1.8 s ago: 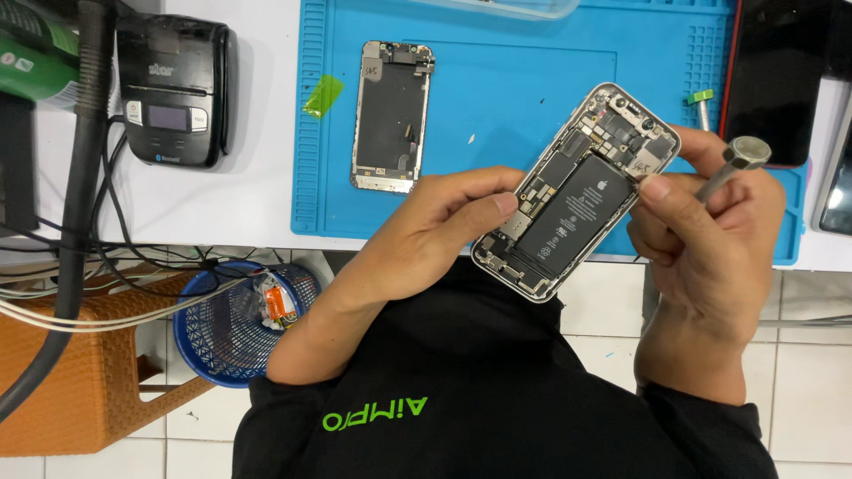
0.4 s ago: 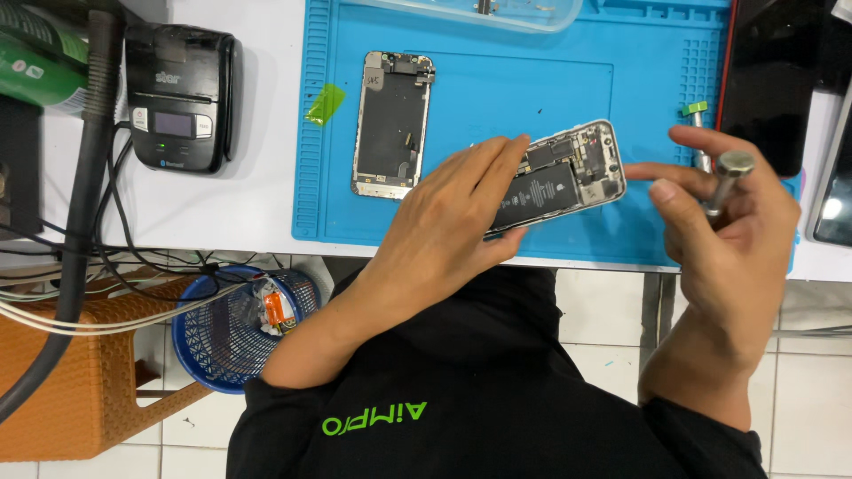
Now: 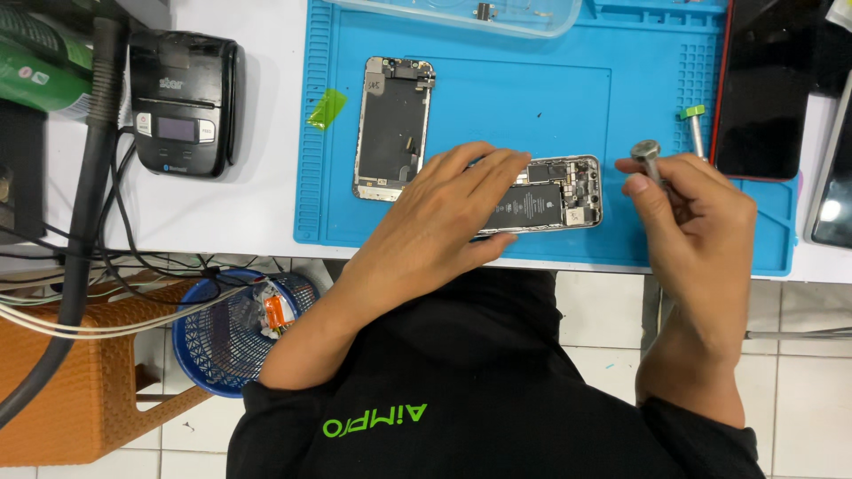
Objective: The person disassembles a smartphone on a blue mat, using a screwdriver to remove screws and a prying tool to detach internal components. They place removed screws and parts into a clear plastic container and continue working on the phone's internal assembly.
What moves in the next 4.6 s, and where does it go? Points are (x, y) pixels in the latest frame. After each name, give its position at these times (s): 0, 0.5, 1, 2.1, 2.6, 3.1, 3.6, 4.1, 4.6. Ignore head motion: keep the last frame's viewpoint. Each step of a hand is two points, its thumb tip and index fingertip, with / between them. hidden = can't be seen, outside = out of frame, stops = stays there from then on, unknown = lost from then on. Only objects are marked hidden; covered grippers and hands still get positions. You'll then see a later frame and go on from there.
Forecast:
silver screwdriver with metal cap: (660, 182) (646, 167) (641, 146) (644, 210) stops
small black phone component: (485, 12) (485, 12) (485, 12) (470, 8) (475, 42) (483, 87) (464, 154) (467, 164) (475, 168)
left hand: (513, 233)/(525, 159) (516, 247)/(522, 165) (481, 178)/(488, 133) (373, 12)/outside (385, 25)/(380, 3) (405, 43)/(374, 60) (455, 161)/(455, 142) (466, 179)/(471, 153) (463, 178)/(482, 161)
right hand: (634, 174)/(629, 190) (636, 163)/(634, 131) (646, 146)/(645, 122) (484, 16)/outside unknown

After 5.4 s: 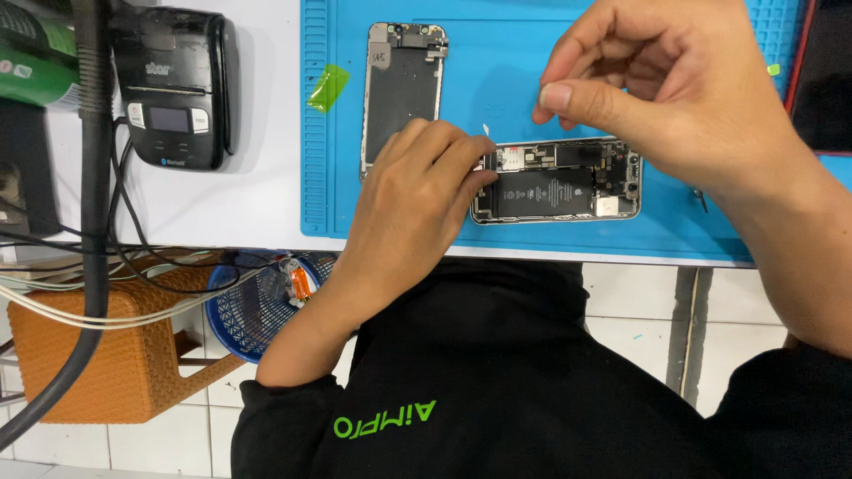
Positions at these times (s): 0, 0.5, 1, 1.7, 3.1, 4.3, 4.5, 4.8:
left hand: (490, 167)/(488, 149) (490, 165)/(490, 146) (491, 165)/(493, 146) (473, 162)/(476, 161) (450, 176)/(472, 162) (469, 160)/(475, 147) (467, 162)/(474, 153) (478, 177)/(476, 155)
right hand: (538, 95)/(551, 87) (532, 99)/(544, 86) (526, 105)/(540, 91) (523, 108)/(538, 95) (528, 135)/(511, 148) (520, 170)/(509, 145) (524, 221)/(512, 140) (508, 177)/(511, 151)

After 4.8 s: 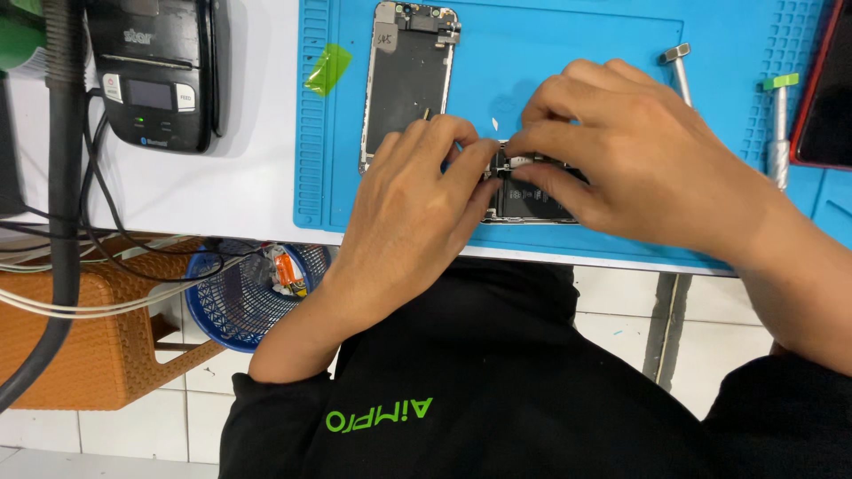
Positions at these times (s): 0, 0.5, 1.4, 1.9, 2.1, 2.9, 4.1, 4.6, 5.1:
left hand: (487, 175)/(488, 151) (486, 169)/(484, 155) (503, 159)/(500, 144) (494, 165)/(492, 148) (494, 166)/(488, 157) (495, 167)/(500, 152) (501, 166)/(500, 150) (496, 164)/(498, 152) (489, 163)/(500, 150)
right hand: (518, 176)/(523, 148) (511, 150)/(520, 153) (523, 146)/(523, 149) (534, 149)/(528, 154) (535, 156)/(520, 157) (538, 149)/(513, 152) (536, 149)/(513, 156) (542, 146)/(523, 155) (553, 143)/(528, 153)

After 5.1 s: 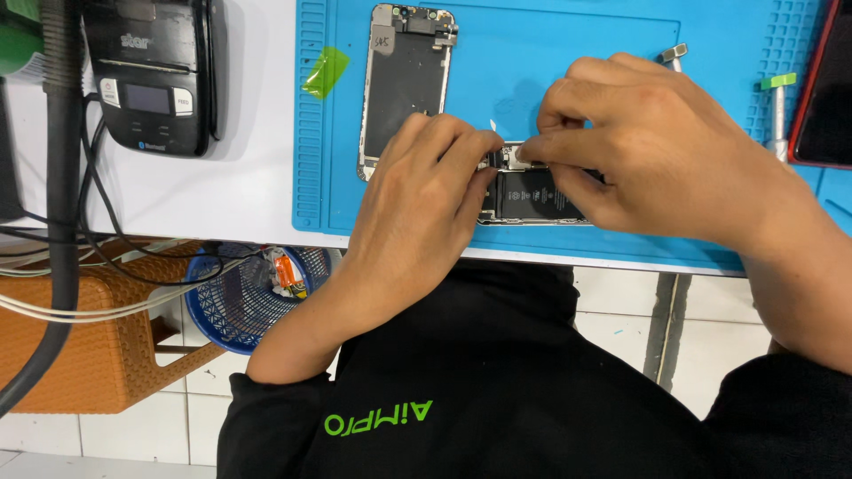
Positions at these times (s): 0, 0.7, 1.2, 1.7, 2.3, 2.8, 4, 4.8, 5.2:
opened smartphone body with battery: (542, 188) (542, 188) (542, 188) (542, 188) (542, 188) (542, 188) (542, 188) (542, 188) (571, 183)
left hand: (484, 165)/(494, 153) (497, 175)/(496, 154) (495, 174)/(484, 160) (495, 169)/(495, 152) (497, 163)/(501, 146) (498, 161)/(504, 149) (484, 177)/(497, 162) (431, 197)/(465, 168) (479, 185)/(513, 161)
right hand: (547, 145)/(523, 155) (547, 144)/(528, 154) (546, 146)/(524, 156) (544, 154)/(522, 161) (545, 153)/(521, 160) (548, 154)/(522, 161) (540, 154)/(512, 155) (529, 156)/(498, 152) outside

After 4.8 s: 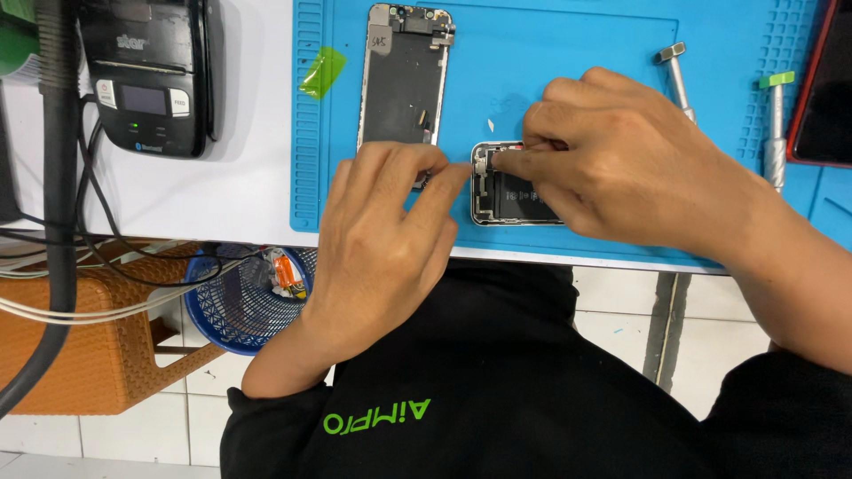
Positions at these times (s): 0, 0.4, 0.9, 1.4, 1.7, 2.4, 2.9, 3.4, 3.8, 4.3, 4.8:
opened smartphone body with battery: (527, 193) (567, 182) stops
silver screwdriver with metal cap: (684, 106) (684, 106) (684, 106) (684, 106) (684, 106) (684, 106) (684, 106) (718, 112) (697, 43) (602, 64) (570, 143)
left hand: (429, 198)/(463, 168) (477, 184)/(511, 161) (482, 173)/(512, 158) (462, 174)/(503, 146) (465, 176)/(500, 143) (450, 154)/(476, 134) (473, 158)/(491, 138) (465, 201)/(493, 169) (467, 198)/(496, 163) (476, 179)/(491, 164) (486, 182)/(495, 162)
right hand: (528, 155)/(496, 152) outside outside outside outside/(633, 1) (726, 17)/outside (746, 131)/(754, 116) (699, 106)/(724, 110) (687, 66)/(679, 59) (603, 94)/(601, 74) (580, 171)/(578, 138)

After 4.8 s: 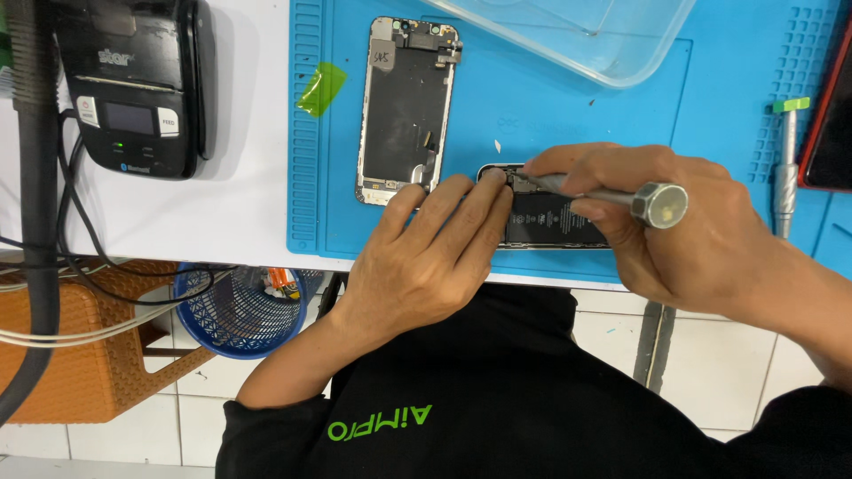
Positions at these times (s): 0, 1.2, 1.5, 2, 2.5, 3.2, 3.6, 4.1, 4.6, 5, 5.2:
silver screwdriver with metal cap: (592, 192) outside (846, 56) (851, 43) outside outside outside outside outside outside outside
clear plastic container: (579, 27) (579, 27) (579, 27) (579, 27) outside (652, 30) (653, 47) (650, 57) stops
left hand: (494, 212)/(503, 189) (463, 223)/(502, 186) (464, 226)/(510, 180) (397, 81)/(432, 20) (381, 40)/outside (539, 126)/(583, 71) (541, 137)/(592, 86) outside outside/(478, 6) outside/(479, 17) outside/(478, 19)
right hand: (592, 203)/(592, 170) outside/(794, 43) outside/(776, 33) outside/(772, 46) outside outside outside outside outside outside/(825, 17) outside/(832, 7)

